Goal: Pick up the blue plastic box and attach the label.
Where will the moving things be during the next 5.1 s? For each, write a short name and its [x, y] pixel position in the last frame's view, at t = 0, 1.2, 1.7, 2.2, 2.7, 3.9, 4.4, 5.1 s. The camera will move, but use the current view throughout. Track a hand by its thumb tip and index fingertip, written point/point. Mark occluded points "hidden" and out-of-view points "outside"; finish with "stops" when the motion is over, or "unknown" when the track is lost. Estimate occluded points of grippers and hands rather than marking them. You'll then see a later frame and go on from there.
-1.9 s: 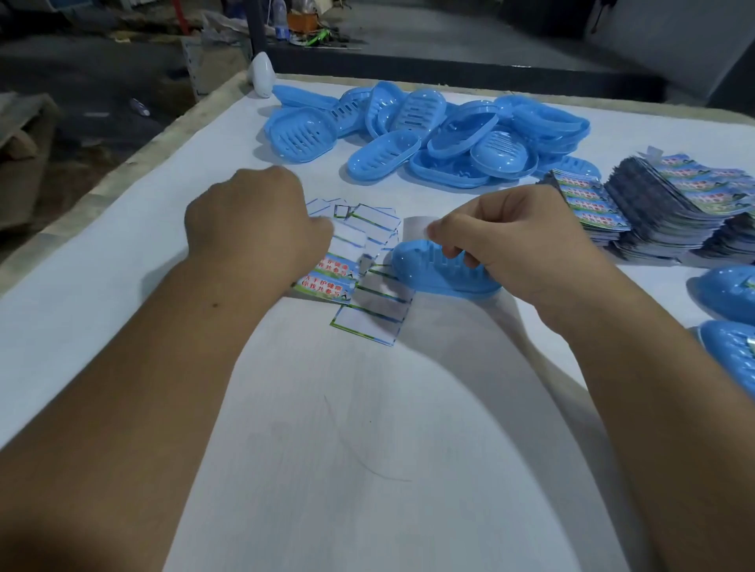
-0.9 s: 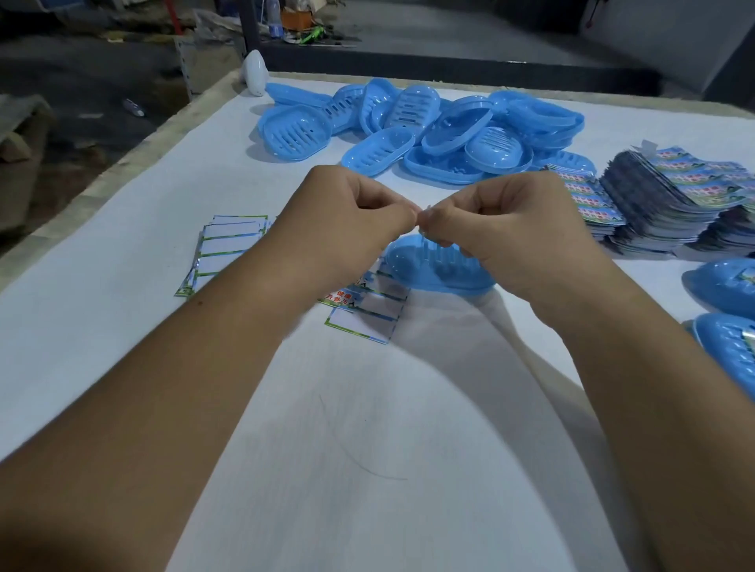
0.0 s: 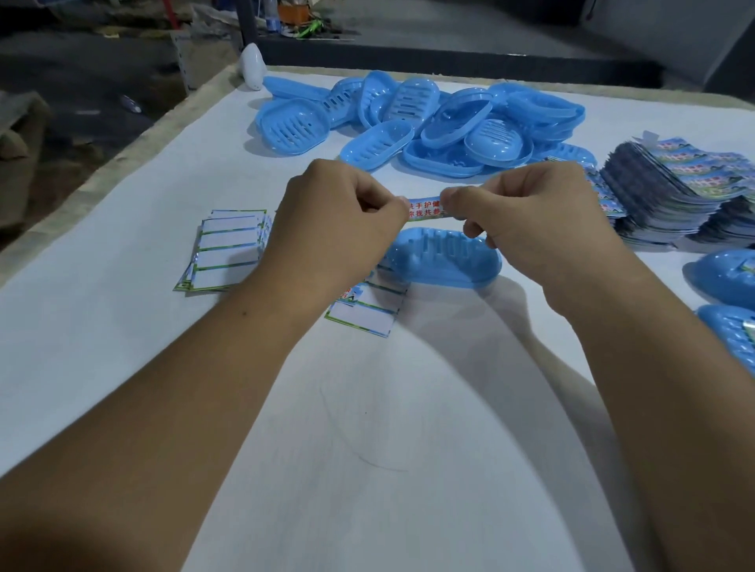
blue plastic soap box: [441, 257] [450, 266] [449, 267] [451, 266] [443, 258] outside outside outside
colorful printed label: [425, 209] [443, 246] [445, 247] [444, 247] [446, 248] outside outside outside
left hand: [403, 197]/[398, 216] [437, 224]/[411, 244] [436, 222]/[411, 234] [438, 225]/[409, 235] [394, 171]/[380, 202] [425, 186]/[394, 208] [436, 185]/[400, 208] [402, 179]/[385, 206]
right hand: [445, 189]/[459, 220] [446, 231]/[474, 251] [450, 233]/[484, 253] [444, 235]/[487, 255] [464, 194]/[468, 199] [739, 298]/outside outside [473, 201]/[472, 195]

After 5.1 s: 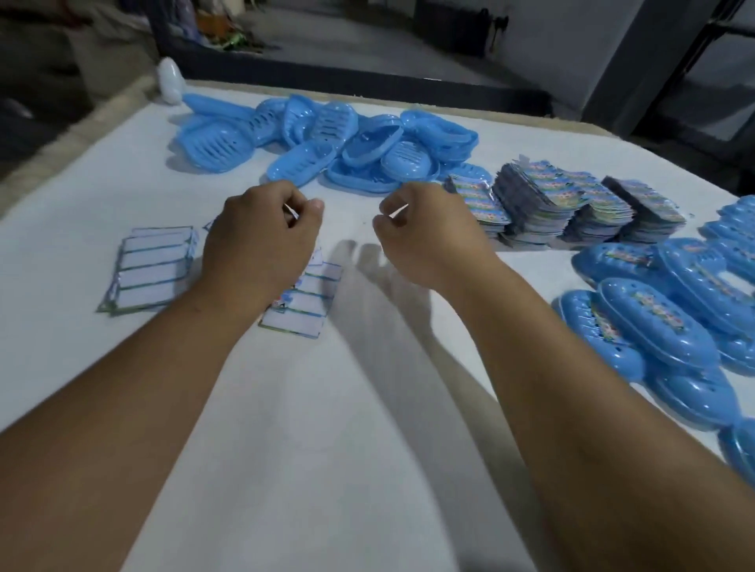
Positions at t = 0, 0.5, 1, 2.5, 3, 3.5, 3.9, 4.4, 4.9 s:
blue plastic soap box: [302, 163] [302, 163] [300, 162] [367, 257] [358, 261] [357, 268] stops
colorful printed label: hidden [272, 277] [272, 277] hidden [271, 255] [324, 225] [339, 214] [332, 215] [332, 223]
colorful printed label: hidden [262, 297] [262, 297] [262, 297] [254, 277] [325, 252] [339, 241] [331, 241] [330, 248]
label backing sheet: hidden [277, 263] [277, 263] [293, 258] [279, 230] [323, 209] [338, 201] [336, 195] [330, 202]
left hand: [318, 196]/[305, 220] [282, 192]/[279, 202] [297, 174]/[286, 175] [315, 272]/[279, 217] [267, 198]/[268, 178] [307, 186]/[292, 158] [311, 203]/[303, 170] [323, 200]/[308, 169] [331, 215]/[323, 189]
right hand: [382, 214]/[383, 209] [341, 222]/[342, 215] [344, 222]/[350, 197] [352, 282]/[349, 211] [337, 289]/[338, 220] [350, 211]/[350, 194] [364, 196]/[371, 175] [335, 211]/[346, 230] [339, 220]/[345, 247]

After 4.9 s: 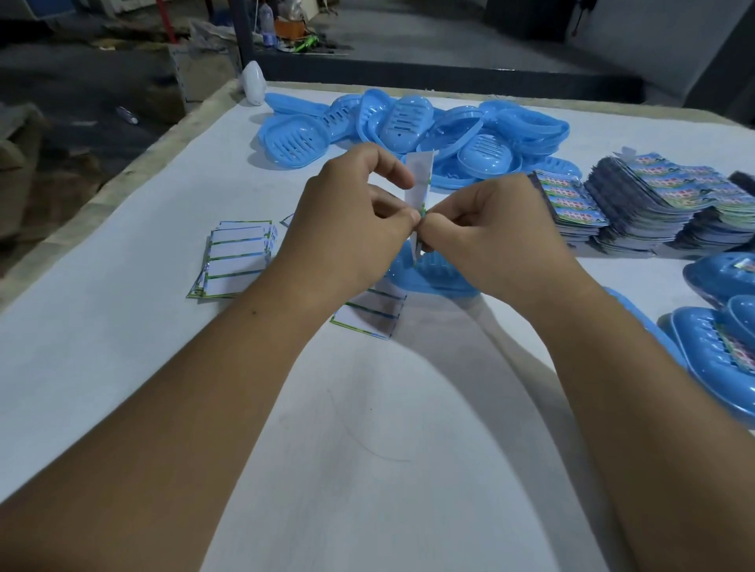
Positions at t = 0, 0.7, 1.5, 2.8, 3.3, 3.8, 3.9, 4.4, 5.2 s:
colorful printed label: [420, 221] [421, 218] [432, 223] [432, 225] [420, 219] [425, 216] [426, 217] [439, 237] [435, 251]
colorful printed label: [418, 248] [413, 242] [385, 249] hidden [345, 286] [345, 286] [345, 286] hidden hidden
label backing sheet: [419, 198] [418, 193] [385, 206] hidden [364, 269] [364, 269] [364, 269] hidden hidden
left hand: [414, 212]/[409, 185] [394, 203]/[391, 176] [342, 197]/[348, 179] [430, 220]/[426, 235] [418, 200]/[412, 220] [403, 202]/[395, 229] [405, 202]/[397, 226] [428, 223]/[409, 240] [426, 235]/[396, 246]
right hand: [423, 218]/[427, 247] [429, 214]/[429, 236] [447, 219]/[453, 235] [439, 219]/[448, 241] [422, 208]/[424, 232] [442, 207]/[450, 234] [443, 208]/[450, 235] [455, 224]/[461, 243] [450, 243]/[488, 261]

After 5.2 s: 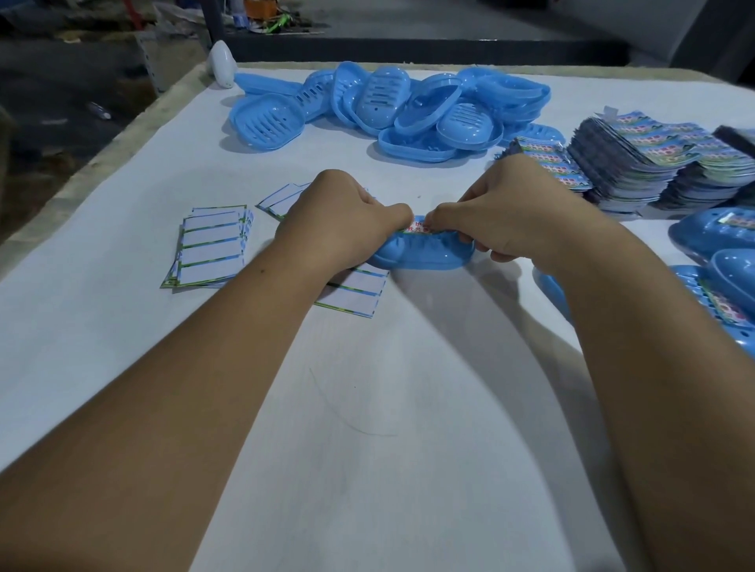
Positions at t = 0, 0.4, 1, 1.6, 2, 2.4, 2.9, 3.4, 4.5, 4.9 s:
blue plastic soap box: [421, 246] [420, 246] [421, 246] [420, 245] [418, 241] [419, 242] [425, 235] [635, 225] [703, 265] [703, 265]
colorful printed label: [416, 225] [417, 227] [418, 230] [421, 230] [418, 230] [408, 228] [430, 225] hidden [704, 247] [704, 247]
left hand: [406, 209]/[376, 223] [404, 212]/[378, 228] [402, 217]/[382, 236] [415, 215]/[382, 216] [364, 156]/[359, 182] [365, 159]/[357, 177] [368, 160]/[357, 175] [383, 173]/[375, 183] [381, 194]/[379, 208] [326, 181]/[329, 198]
right hand: [431, 215]/[472, 232] [430, 219]/[464, 235] [432, 220]/[459, 237] [422, 220]/[458, 234] [445, 178]/[438, 183] [386, 237]/[397, 214] [387, 259]/[428, 226] [587, 220]/[667, 207] [416, 187]/[436, 206] [392, 208]/[402, 216]

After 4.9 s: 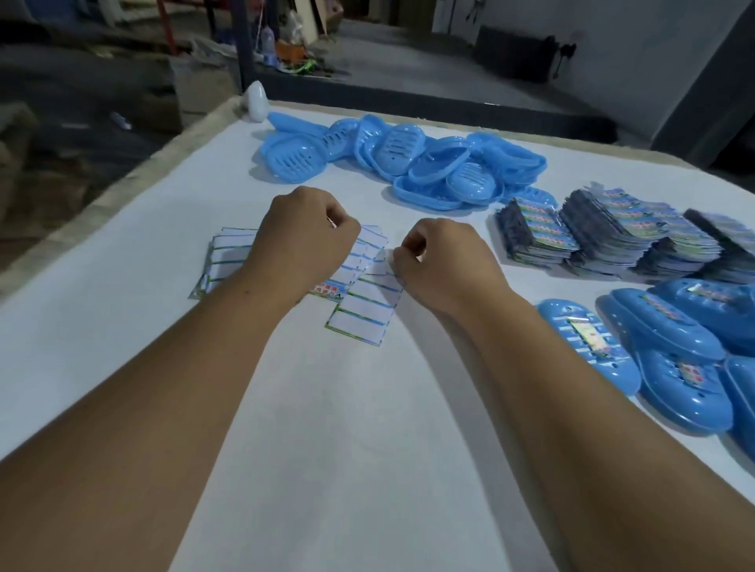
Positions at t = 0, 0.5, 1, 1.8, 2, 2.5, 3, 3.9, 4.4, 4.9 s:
blue plastic soap box: [294, 158] [289, 157] [287, 147] [403, 232] [407, 245] [410, 273] [415, 278] stops
colorful printed label: [329, 290] [329, 290] [329, 290] [329, 290] [329, 290] [329, 290] [346, 257] [402, 226] [402, 227] [395, 232]
label backing sheet: [352, 262] [352, 262] [352, 262] [352, 262] [352, 262] [346, 267] [357, 224] [401, 197] stops
left hand: [346, 218]/[346, 233] [269, 187]/[277, 156] [285, 159]/[284, 151] [347, 206]/[364, 224] [346, 208]/[340, 238] [351, 260]/[319, 223] [350, 190]/[338, 165] [376, 222]/[359, 177] [383, 221]/[364, 173] [388, 219]/[377, 179]
right hand: [400, 247]/[407, 255] [391, 249]/[401, 259] [389, 246]/[397, 249] [391, 276]/[402, 197] [393, 279]/[407, 217] [398, 292]/[407, 245] [391, 228]/[403, 201] [421, 205]/[432, 180] [420, 206]/[432, 182] [391, 217]/[403, 242]

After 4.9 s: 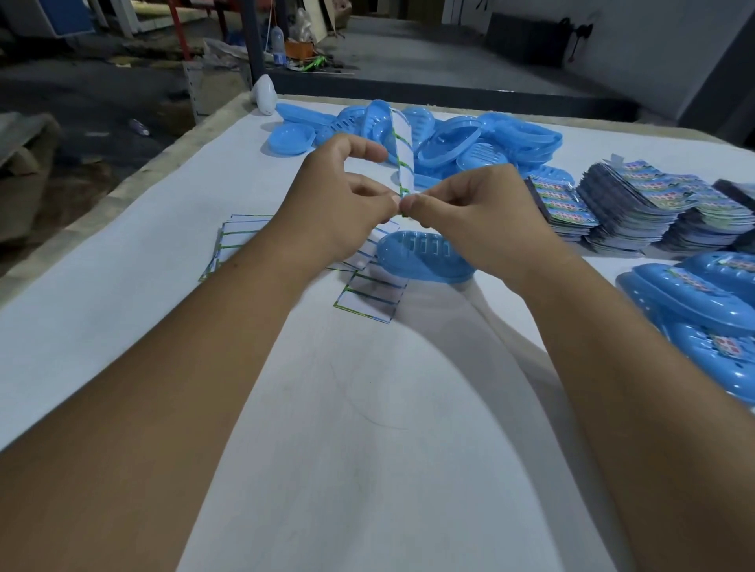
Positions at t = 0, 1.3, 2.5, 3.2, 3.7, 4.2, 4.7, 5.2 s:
colorful printed label: [403, 205] [415, 210] [412, 218] [403, 206] [407, 203] [421, 229] [424, 241] [429, 245]
label backing sheet: [402, 159] [368, 194] [347, 253] [347, 253] [347, 253] hidden hidden hidden
left hand: [397, 196]/[385, 156] [343, 204]/[333, 173] [408, 206]/[401, 220] [396, 183]/[376, 191] [392, 188]/[373, 202] [420, 209]/[393, 225] [430, 230]/[391, 243] [428, 235]/[390, 244]
right hand: [400, 193]/[413, 220] [433, 200]/[438, 221] [412, 206]/[433, 221] [422, 183]/[436, 213] [424, 200]/[440, 227] [430, 213]/[452, 234] [435, 227]/[466, 244] [437, 240]/[475, 245]

